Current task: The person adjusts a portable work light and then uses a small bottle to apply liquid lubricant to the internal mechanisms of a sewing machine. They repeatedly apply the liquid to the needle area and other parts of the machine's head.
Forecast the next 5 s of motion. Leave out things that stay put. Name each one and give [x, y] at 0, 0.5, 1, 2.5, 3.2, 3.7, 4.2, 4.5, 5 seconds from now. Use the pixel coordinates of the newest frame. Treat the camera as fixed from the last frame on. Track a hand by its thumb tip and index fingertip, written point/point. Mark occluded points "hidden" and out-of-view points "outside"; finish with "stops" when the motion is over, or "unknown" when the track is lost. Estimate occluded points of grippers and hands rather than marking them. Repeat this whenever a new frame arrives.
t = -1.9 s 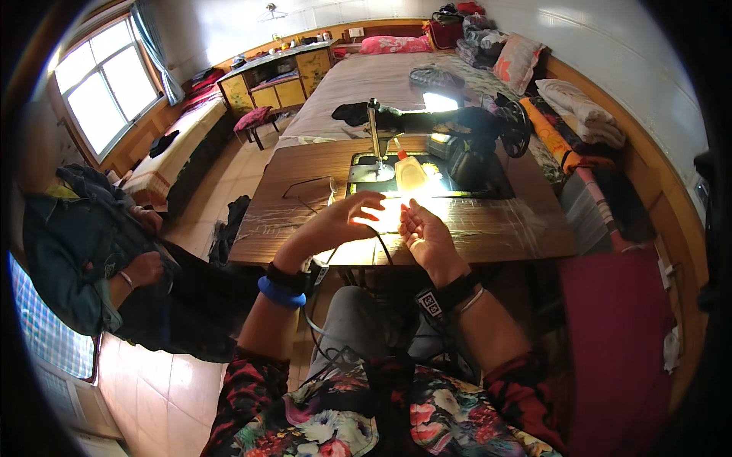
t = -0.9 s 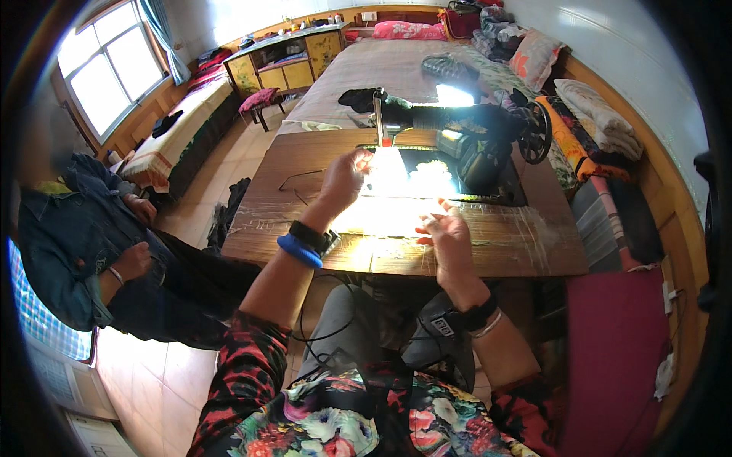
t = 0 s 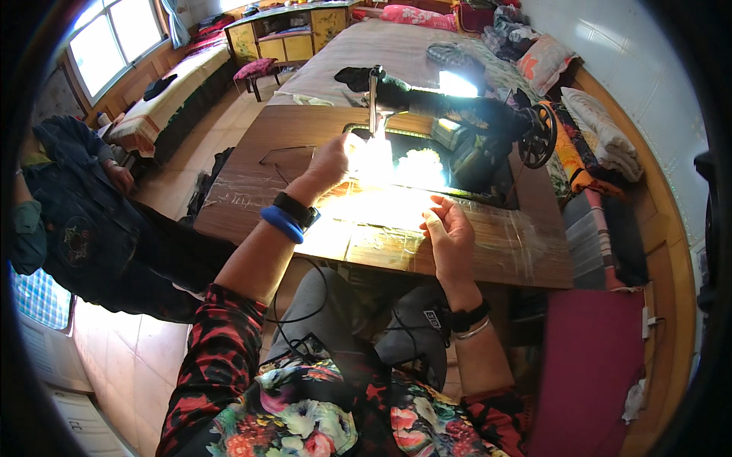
metal-framed eyeglasses: [294, 159] [294, 159] [298, 187] [308, 403] [375, 431] outside hidden hidden hidden
left hand: [359, 153]/[359, 145] [276, 174]/[273, 177] [294, 191]/[296, 181] [269, 376]/[257, 365] [267, 435]/[246, 424] outside outside outside [292, 222]/[295, 211]
right hand: [427, 215]/[429, 199] [427, 215]/[432, 198] [429, 206]/[432, 196] [437, 422]/[454, 392] outside outside unknown

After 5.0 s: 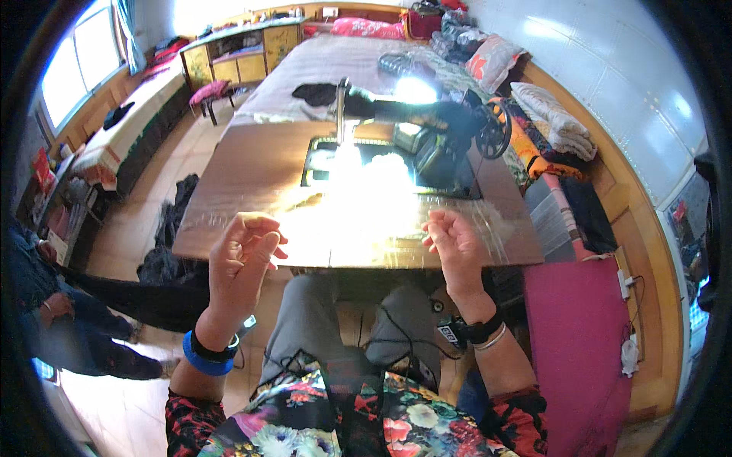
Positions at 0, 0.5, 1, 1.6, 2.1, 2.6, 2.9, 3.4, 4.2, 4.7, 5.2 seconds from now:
portable LED work light: [414, 117] [414, 117] [404, 101] [422, 67] [584, 145] [572, 300] [570, 286] stops
small oil bottle with red nozzle: [345, 169] [345, 169] [345, 169] [345, 169] [345, 169] [345, 169] [345, 169] [345, 169] [351, 169] [322, 195] [298, 213]
left hand: [278, 232]/[279, 222] [441, 87]/[415, 59] [432, 101]/[411, 81] [425, 48]/[423, 32] [582, 120]/[584, 87] [588, 308]/[606, 276] [585, 296]/[596, 264] [517, 306]/[535, 263] [277, 225]/[273, 218] [273, 220]/[270, 209] [267, 180]/[265, 166]
right hand: [435, 225]/[431, 215] [430, 240]/[429, 230] [423, 247]/[423, 236] [427, 241]/[427, 229] [426, 249]/[428, 236] [436, 311]/[438, 299] [442, 316]/[444, 310] [438, 327]/[439, 329] [368, 185]/[383, 169] [342, 207]/[343, 208] [312, 226]/[317, 224]

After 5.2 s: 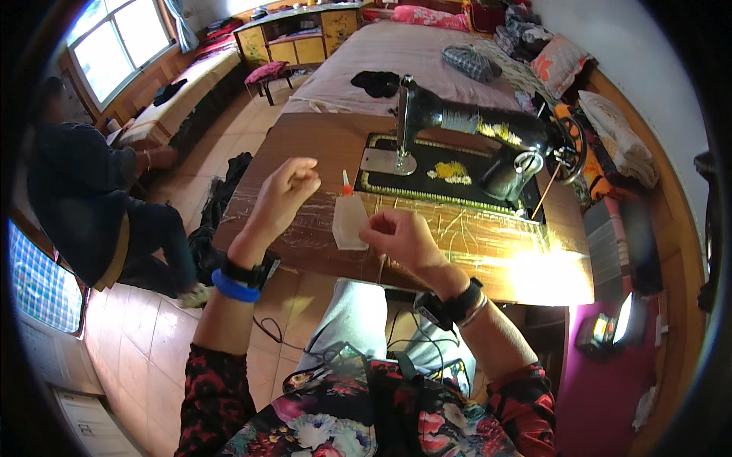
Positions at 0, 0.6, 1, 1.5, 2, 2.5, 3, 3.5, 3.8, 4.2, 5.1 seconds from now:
left hand: [320, 181]/[318, 165] [386, 124]/[393, 125] [334, 112]/[337, 115] [319, 101]/[318, 97] [302, 173]/[319, 162] [359, 238]/[364, 236] [367, 237]/[370, 238] [371, 246]/[372, 247] [380, 251]/[381, 250] [400, 208]/[407, 202] [481, 122]/[480, 117]
right hand: [364, 234]/[369, 231] [378, 245]/[377, 236] [372, 229]/[377, 229] [389, 302]/[391, 292] [483, 328]/[483, 324] [478, 314]/[494, 298] [476, 315]/[481, 311] [479, 316]/[497, 306] [503, 321]/[508, 314] [523, 283]/[526, 274] [554, 193]/[560, 180]

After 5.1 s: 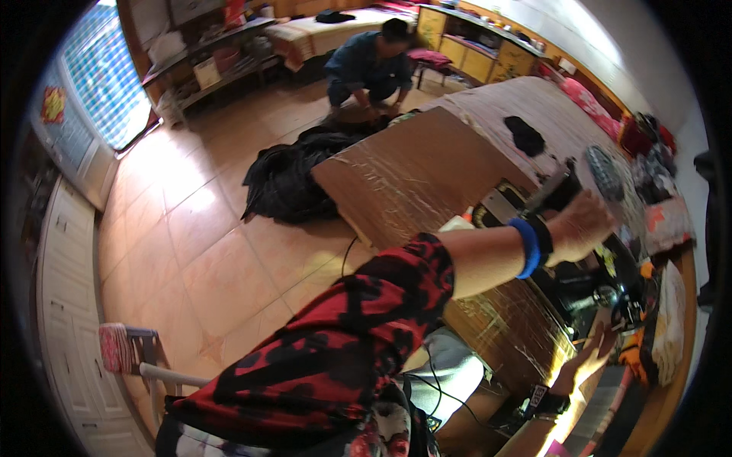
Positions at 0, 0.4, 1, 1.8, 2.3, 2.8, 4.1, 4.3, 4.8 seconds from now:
black sewing machine head: [589, 251] [594, 238] [615, 251] [594, 247] [603, 236] [582, 237] [584, 207] stops
left hand: [594, 233]/[596, 228] [610, 238]/[614, 220] [623, 237]/[619, 230] [584, 233]/[602, 216] [592, 221]/[600, 194] [594, 192]/[598, 173] [606, 157]/[598, 150] [604, 138]/[601, 140] [426, 115]/[435, 106]
right hand: [602, 331]/[612, 323] [610, 325]/[625, 325] [590, 374]/[605, 374] [553, 378]/[564, 372] [552, 383]/[562, 373] [548, 388]/[562, 375] [544, 389]/[559, 377] [543, 380]/[557, 369] outside

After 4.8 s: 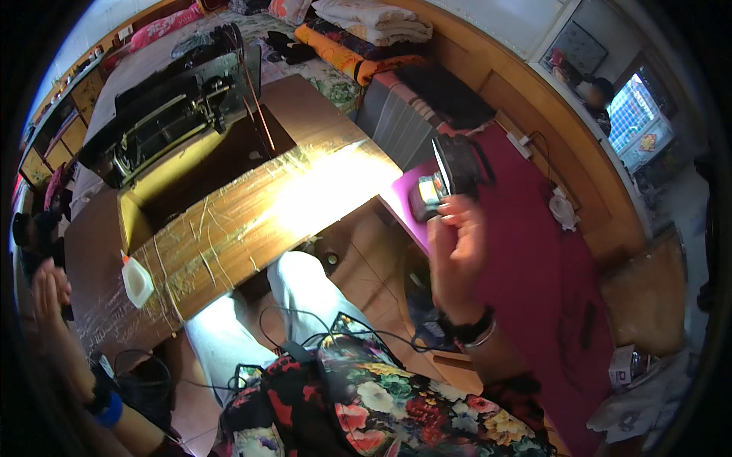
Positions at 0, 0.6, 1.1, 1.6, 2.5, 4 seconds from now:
portable LED work light: [444, 181] [444, 180] [447, 182] [440, 146] [324, 112] [327, 111]
left hand: [51, 285]/[48, 267] [95, 319]/[94, 313] [97, 318]/[100, 316] [98, 321]/[101, 318] [103, 329]/[106, 327] [101, 328]/[105, 327]
right hand: [433, 223]/[447, 203] [441, 198]/[449, 179] [443, 186]/[444, 175] [429, 146]/[443, 132] [316, 109]/[332, 91] [339, 89]/[355, 84]

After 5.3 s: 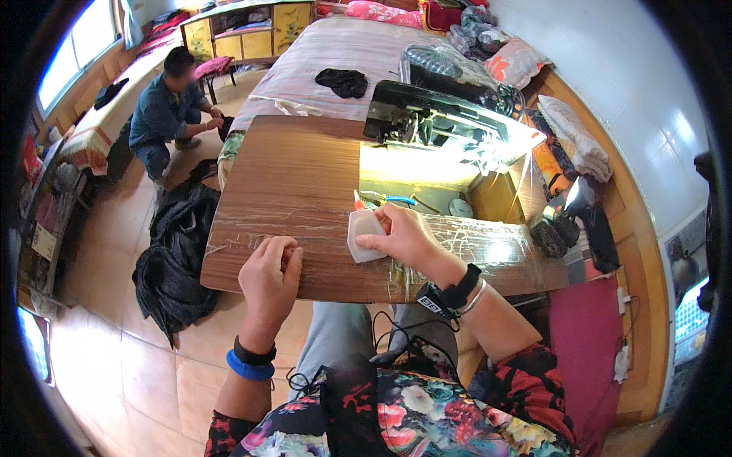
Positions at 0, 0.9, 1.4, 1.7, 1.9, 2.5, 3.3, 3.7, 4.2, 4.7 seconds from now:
small oil bottle with red nozzle: [365, 233] [483, 177] [478, 190] [481, 185] [476, 180] [458, 139] [450, 126] [450, 127] [451, 127] [458, 129]
left hand: [295, 250]/[292, 245] [473, 178]/[470, 167] [473, 210]/[466, 184] [442, 163]/[436, 157] [388, 179]/[380, 176] [371, 225]/[362, 217] stops
right hand: [361, 240]/[376, 221] [480, 189]/[468, 174] [479, 196]/[455, 184] [484, 186]/[473, 176] [477, 181]/[472, 175] [454, 142]/[460, 135] [445, 130]/[451, 119] [444, 131]/[451, 121] [447, 130]/[453, 119] [452, 132]/[459, 124]

